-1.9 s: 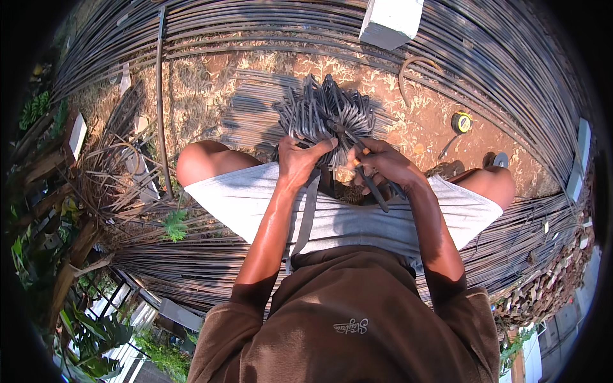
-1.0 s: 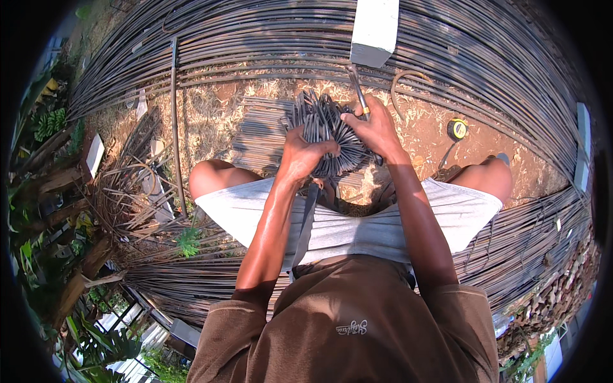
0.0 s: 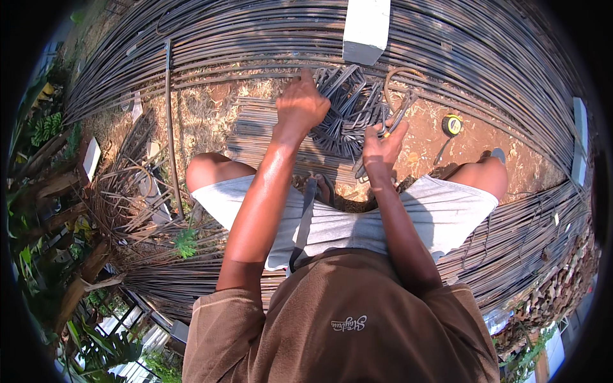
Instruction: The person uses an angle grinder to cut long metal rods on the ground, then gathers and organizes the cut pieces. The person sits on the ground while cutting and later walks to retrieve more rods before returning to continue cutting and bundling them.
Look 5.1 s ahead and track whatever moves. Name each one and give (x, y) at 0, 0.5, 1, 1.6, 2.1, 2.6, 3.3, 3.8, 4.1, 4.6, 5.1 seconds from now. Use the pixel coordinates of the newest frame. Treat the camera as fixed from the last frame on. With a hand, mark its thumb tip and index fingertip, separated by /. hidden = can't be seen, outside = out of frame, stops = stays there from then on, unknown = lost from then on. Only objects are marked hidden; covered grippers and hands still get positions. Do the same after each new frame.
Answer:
long-handled metal pincers: (387, 129) (376, 136) (367, 164) (354, 160) (345, 147) (345, 88) (332, 79) (319, 67) (316, 67) (324, 65) (325, 66)
large bundle of rectangular steel stirrups: (347, 111) (338, 109) (335, 114) (332, 109) (333, 111) (332, 114) (333, 115) (329, 117) (335, 118) stops
left hand: (315, 95)/(310, 86) (292, 110)/(301, 104) (300, 113)/(308, 105) (303, 111)/(308, 104) (309, 108)/(315, 99) (308, 106)/(314, 98) (316, 95)/(317, 88) (315, 93)/(318, 87) (322, 96)/(330, 88) (325, 98)/(328, 87) (324, 90)/(329, 88)
right hand: (373, 128)/(387, 124) (354, 136)/(371, 128) (364, 174)/(351, 158) (347, 166)/(342, 151) (353, 160)/(351, 131) (332, 80)/(340, 80) (322, 79)/(337, 47) (311, 84)/(326, 52) (308, 88)/(327, 57) (318, 81)/(324, 63) (315, 76)/(325, 74)

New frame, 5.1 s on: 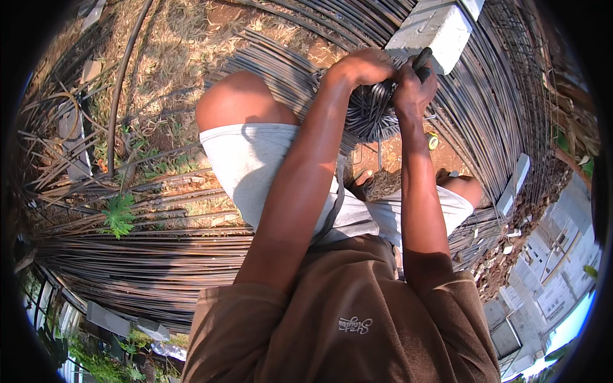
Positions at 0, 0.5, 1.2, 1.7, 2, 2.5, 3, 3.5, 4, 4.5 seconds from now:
long-handled metal pincers: (418, 63) (416, 60) (423, 59) (429, 60) (428, 98) (425, 131) (450, 121) (474, 153) (420, 133) (438, 138)
small stack of rectangular steel stirrups: hidden hidden hidden hidden hidden hidden (373, 98) (386, 84) (380, 101) (407, 94)
left hand: (392, 77)/(390, 76) (394, 78)/(392, 76) (393, 74)/(391, 77) (410, 79)/(408, 65) (406, 75)/(401, 63) (349, 79)/(351, 75) (364, 90)/(364, 84) (370, 86)/(382, 65) (380, 106)/(371, 78) (410, 100)/(402, 76)
right hand: (405, 65)/(407, 67) (407, 70)/(412, 61) (396, 67)/(403, 59) (412, 57)/(411, 51) (420, 39)/(414, 45) (449, 130)/(445, 135) (448, 122)/(447, 103) (467, 146)/(465, 140) (415, 110)/(424, 113) (437, 114)/(432, 110)

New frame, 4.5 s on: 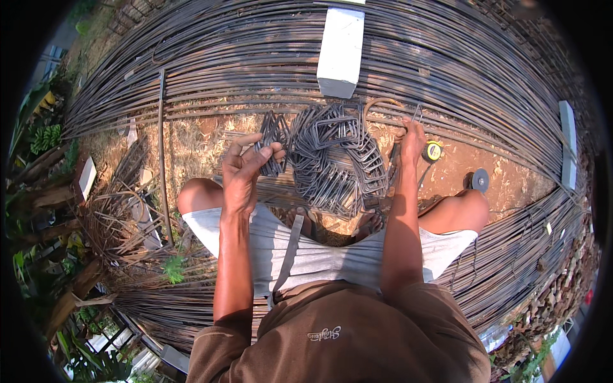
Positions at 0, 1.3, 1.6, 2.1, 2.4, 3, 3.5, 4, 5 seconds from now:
small stack of rectangular steel stirrups: (272, 144) (318, 155) (323, 162) (328, 152) (329, 152) (322, 145) (316, 145) (321, 150) (316, 170)
left hand: (270, 149)/(264, 133) (317, 144)/(328, 140) (313, 144)/(330, 141) (307, 140)/(324, 137) (315, 149)/(327, 147) (298, 146)/(296, 140) (299, 141)/(291, 122) (311, 146)/(317, 142) (309, 153)/(313, 149)
right hand: (406, 122)/(402, 121) (317, 156)/(311, 155) (323, 161)/(318, 156) (326, 157)/(324, 149) (336, 151)/(334, 145) (353, 156)/(351, 144) (318, 169)/(321, 154) (316, 164)/(314, 153) (322, 160)/(318, 154)

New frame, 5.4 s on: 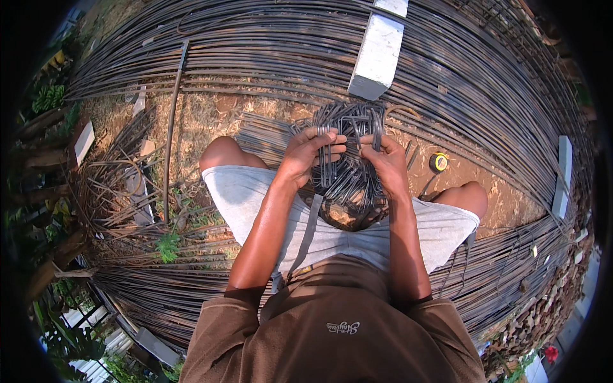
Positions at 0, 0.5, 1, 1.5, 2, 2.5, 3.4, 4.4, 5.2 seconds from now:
small stack of rectangular steel stirrups: (328, 157) (312, 159) (318, 163) (331, 163) (323, 160) (315, 155) (330, 165) (318, 148) (325, 154)
left hand: (334, 134)/(337, 135) (317, 140)/(315, 138) (327, 151)/(327, 145) (341, 157)/(340, 142) (325, 140)/(325, 133) (316, 137)/(317, 132) (336, 152)/(336, 144) (315, 128)/(317, 124) (329, 140)/(327, 130)
right hand: (361, 149)/(359, 143) (391, 145)/(392, 142) (383, 135)/(385, 127) (348, 145)/(345, 140) (383, 136)/(380, 137) (367, 142)/(368, 145) (357, 143)/(354, 138) (362, 167)/(365, 167) (357, 135)/(355, 127)

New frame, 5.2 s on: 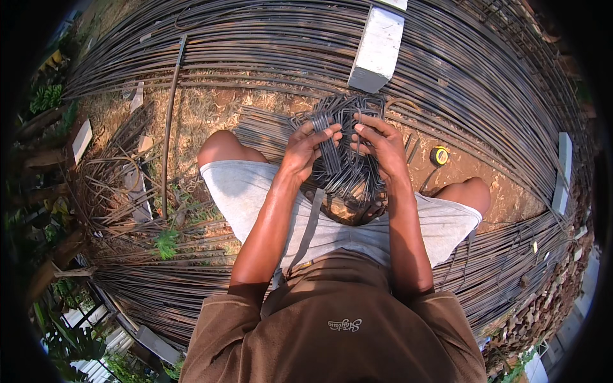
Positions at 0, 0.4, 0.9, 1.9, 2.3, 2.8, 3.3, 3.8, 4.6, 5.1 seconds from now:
single rectangular steel stirrup: hidden hidden (358, 123) (365, 135) (366, 122) (348, 122) hidden hidden hidden hidden
single rectangular steel stirrup: hidden hidden hidden hidden hidden hidden (376, 119) (366, 133) (370, 135) hidden
left hand: (330, 131)/(329, 121) (333, 138)/(332, 130) (320, 130)/(319, 122) (323, 130)/(322, 123) (320, 129)/(320, 122) (322, 126)/(322, 118) (321, 129)/(320, 122) (318, 130)/(318, 123) (327, 134)/(328, 127) (330, 139)/(330, 131)
right hand: (359, 126)/(357, 118) (342, 138)/(339, 132) (362, 142)/(366, 133) (387, 142)/(384, 141) (386, 131)/(380, 128) (356, 146)/(357, 136) (378, 128)/(384, 122) (380, 136)/(382, 135) (376, 138)/(370, 135) (336, 130)/(331, 125)

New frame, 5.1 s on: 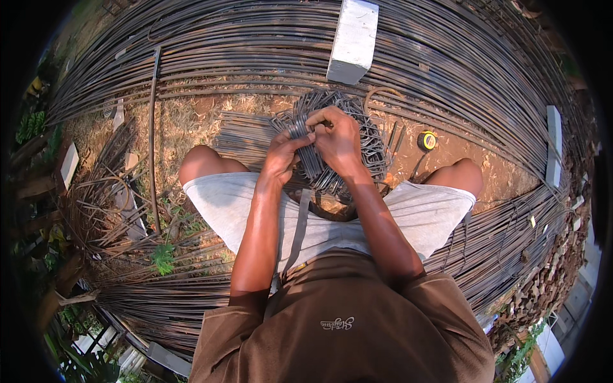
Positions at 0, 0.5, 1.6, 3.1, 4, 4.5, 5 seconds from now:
single rectangular steel stirrup: hidden hidden hidden (352, 129) (349, 125) (334, 141) hidden
left hand: (313, 137)/(312, 129) (315, 139)/(314, 129) (308, 126)/(307, 118) (304, 128)/(305, 119) (304, 125)/(307, 117) (319, 137)/(323, 132) (320, 138)/(321, 129)
right hand: (318, 127)/(313, 122) (350, 114)/(350, 109) (322, 155)/(322, 142) (353, 144)/(357, 133) (359, 128)/(360, 121) (345, 130)/(333, 131) (366, 124)/(370, 119)

